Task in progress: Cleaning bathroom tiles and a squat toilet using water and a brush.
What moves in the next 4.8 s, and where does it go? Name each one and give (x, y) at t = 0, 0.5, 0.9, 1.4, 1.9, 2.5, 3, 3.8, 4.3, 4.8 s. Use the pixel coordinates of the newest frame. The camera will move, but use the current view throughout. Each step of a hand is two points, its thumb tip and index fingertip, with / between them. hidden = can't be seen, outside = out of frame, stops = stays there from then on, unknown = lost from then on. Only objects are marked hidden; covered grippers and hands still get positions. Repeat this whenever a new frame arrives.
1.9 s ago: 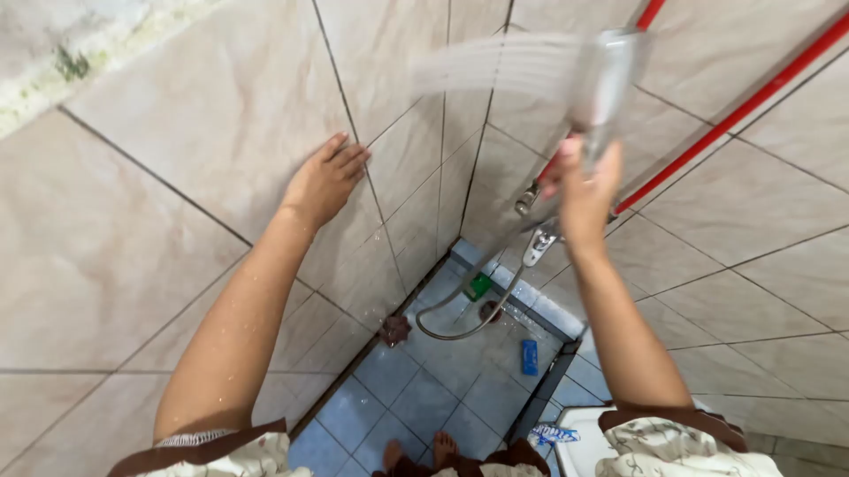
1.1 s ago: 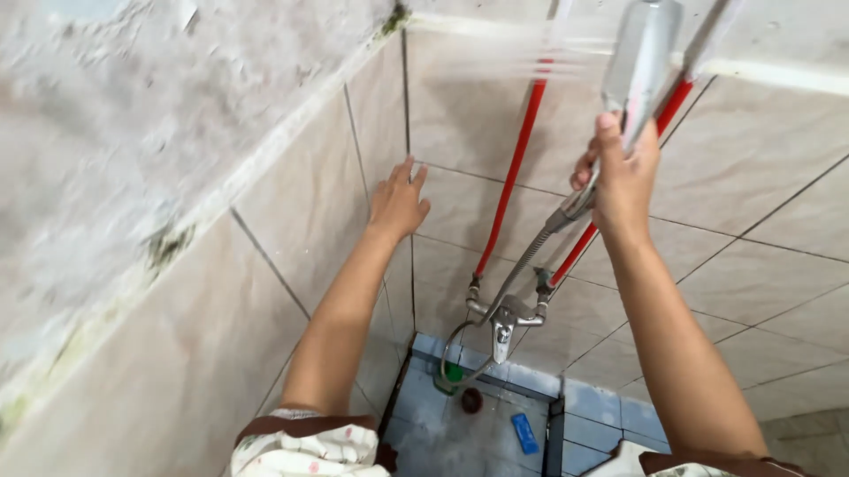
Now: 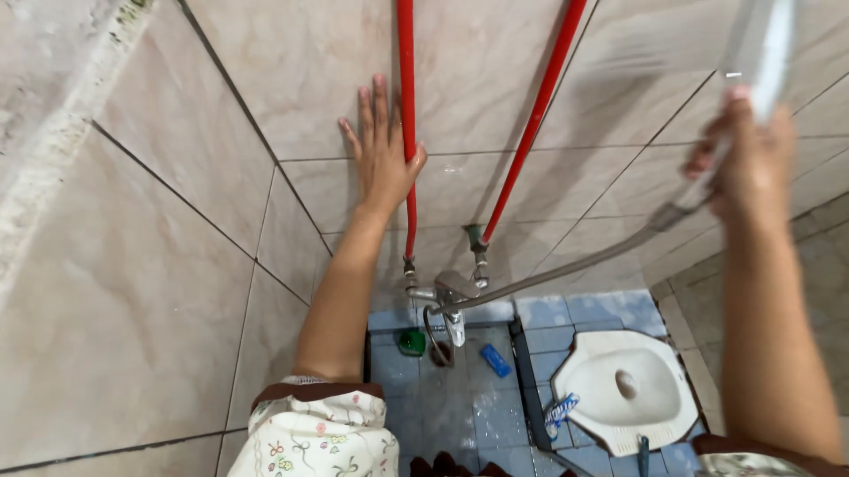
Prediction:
chrome handheld shower head with hose: (759, 64) (669, 98) (561, 143) (543, 278) (639, 197) outside (757, 120) (842, 157) (734, 221) (705, 152)
left hand: (415, 141)/(394, 84) (494, 318)/(507, 313) (456, 347)/(449, 336) (430, 368)/(434, 363) (375, 296)/(358, 285) (369, 288)/(356, 272) (448, 219)/(444, 195) (538, 187)/(551, 159) (512, 221)/(529, 195) (460, 250)/(472, 226)
right hand: (741, 88)/(739, 110) (672, 123)/(657, 151) (556, 176)/(561, 187) (537, 306)/(544, 304) (604, 238)/(611, 233) (806, 144)/(796, 148) (753, 157)/(741, 163) (803, 183)/(803, 189) (712, 234)/(712, 241) (687, 186)/(689, 189)

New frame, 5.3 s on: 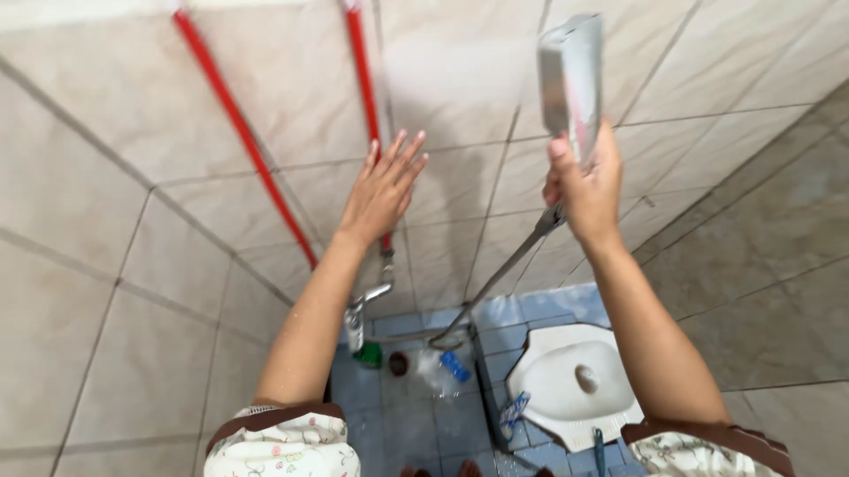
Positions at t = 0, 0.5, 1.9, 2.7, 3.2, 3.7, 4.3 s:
chrome handheld shower head with hose: (573, 90) outside outside (681, 254) (634, 231) (731, 188) outside
left hand: (404, 185)/(422, 155) (496, 69)/(526, 23) (641, 162)/(688, 138) (523, 228)/(551, 213) (461, 220)/(497, 218) (491, 161)/(533, 141) (647, 116)/(685, 95)
right hand: (557, 137)/(567, 131) outside/(834, 169) outside (665, 268)/(662, 278) (620, 251)/(623, 252) (704, 217)/(699, 225) outside

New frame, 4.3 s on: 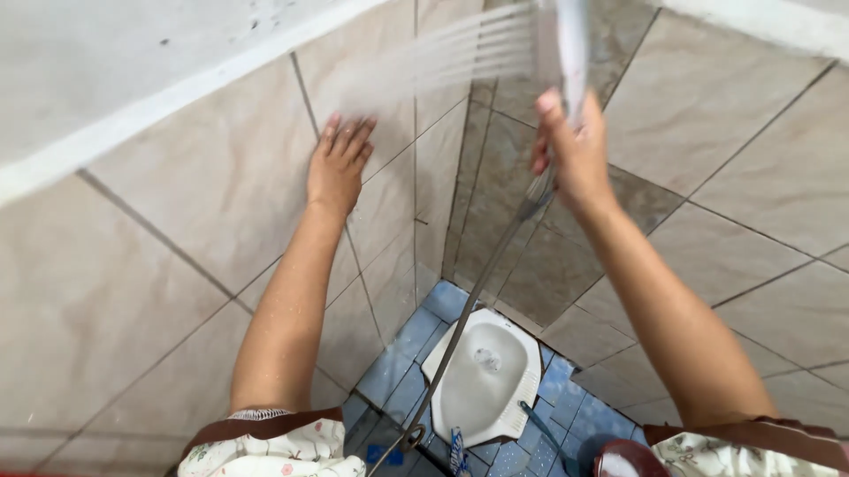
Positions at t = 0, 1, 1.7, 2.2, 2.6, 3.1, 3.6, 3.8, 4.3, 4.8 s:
chrome handheld shower head with hose: (565, 53) outside (799, 176) outside (678, 206) (709, 272) (661, 237) (665, 231) (742, 145) (843, 247)
left hand: (357, 167)/(370, 139) (377, 157)/(392, 112) (371, 170)/(391, 124) (370, 163)/(392, 118) (366, 170)/(388, 120) (364, 168)/(388, 119) (366, 170)/(378, 123) (372, 175)/(381, 125) (346, 192)/(356, 142) (418, 193)/(443, 157)
right hand: (546, 100)/(550, 102) (798, 160)/(809, 169) (762, 197)/(760, 199) outside/(843, 317) (659, 221)/(656, 230) (681, 280)/(683, 290) (637, 252)/(640, 255) (636, 246)/(642, 246) (687, 168)/(694, 176) (801, 256)/(799, 268)

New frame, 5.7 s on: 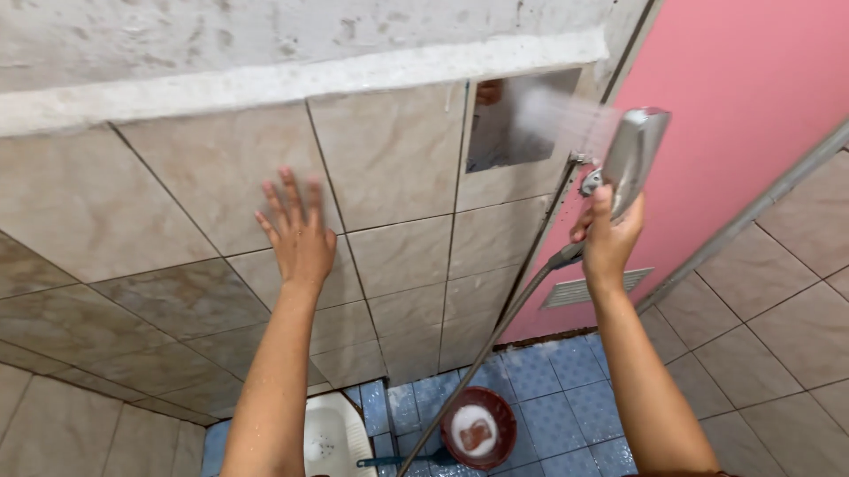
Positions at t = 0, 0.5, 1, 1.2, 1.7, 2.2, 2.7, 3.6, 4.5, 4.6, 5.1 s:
chrome handheld shower head with hose: (630, 162) (675, 207) (624, 248) (580, 261) (538, 280) (493, 294) (530, 325) (752, 222) outside outside outside
left hand: (329, 231)/(310, 176) (385, 240)/(399, 191) (394, 277)/(415, 235) (390, 299)/(399, 256) (373, 340)/(354, 313) (493, 365)/(486, 362) (502, 389)/(504, 401) (608, 305)/(610, 263) (544, 74)/(501, 35) (557, 62)/(520, 20) outside
right hand: (611, 184)/(616, 180) (640, 229)/(645, 229) (607, 267)/(610, 270) (562, 286)/(572, 286) (522, 304)/(528, 303) (517, 294)/(487, 314) (494, 265)/(491, 278) (667, 264)/(680, 257) (572, 135)/(573, 93) (576, 111)/(577, 67) outside

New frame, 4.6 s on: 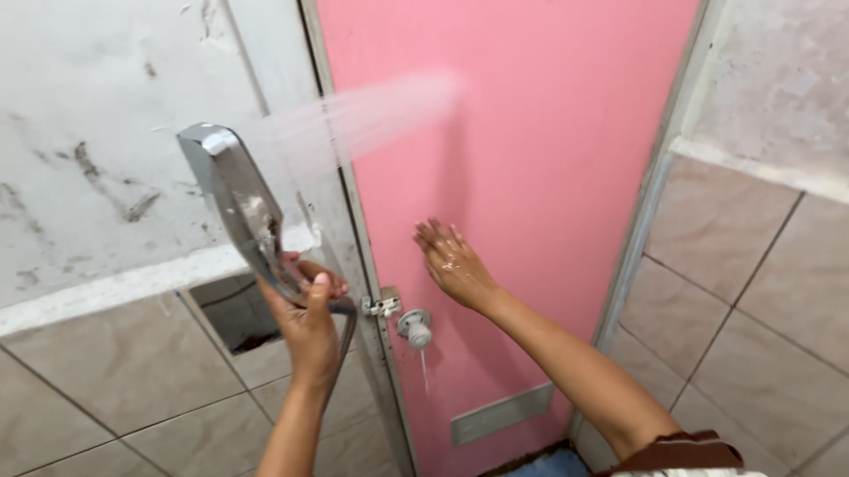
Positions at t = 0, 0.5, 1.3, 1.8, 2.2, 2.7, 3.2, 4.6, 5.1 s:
chrome handheld shower head with hose: (239, 205) (168, 210) (246, 214) (270, 260) (287, 293) (306, 329) (323, 334) (455, 334) (506, 305)
left hand: (323, 274)/(291, 253) (280, 245)/(239, 234) (295, 222)/(265, 208) unknown
right hand: (428, 262)/(418, 231) (518, 55)/(520, 7) (449, 138)/(428, 117) (617, 169)/(638, 140) (600, 202)/(615, 178) (567, 237)/(556, 219) (541, 287)/(514, 277) (743, 407)/(726, 375) outside/(777, 445)

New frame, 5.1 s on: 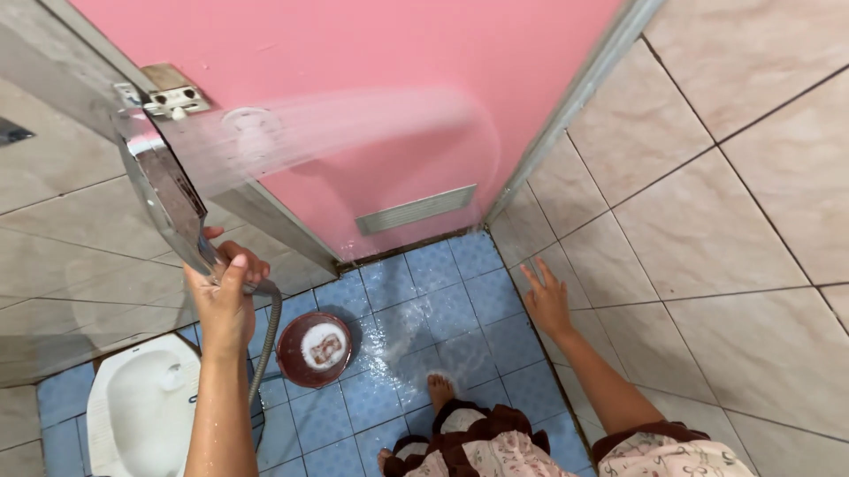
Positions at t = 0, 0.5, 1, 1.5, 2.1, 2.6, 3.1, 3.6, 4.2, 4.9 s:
chrome handheld shower head with hose: (165, 189) (184, 232) (176, 332) (270, 328) (270, 379) (114, 451) outside outside outside outside
left hand: (243, 258)/(216, 231) (229, 291)/(203, 271) (212, 373)/(186, 367) (279, 388)/(255, 373) outside outside outside outside outside outside
right hand: (530, 293)/(522, 265) (525, 301)/(516, 276) (415, 302)/(399, 284) (258, 358)/(275, 309) (250, 412)/(242, 375) outside/(89, 454) outside outside outside outside

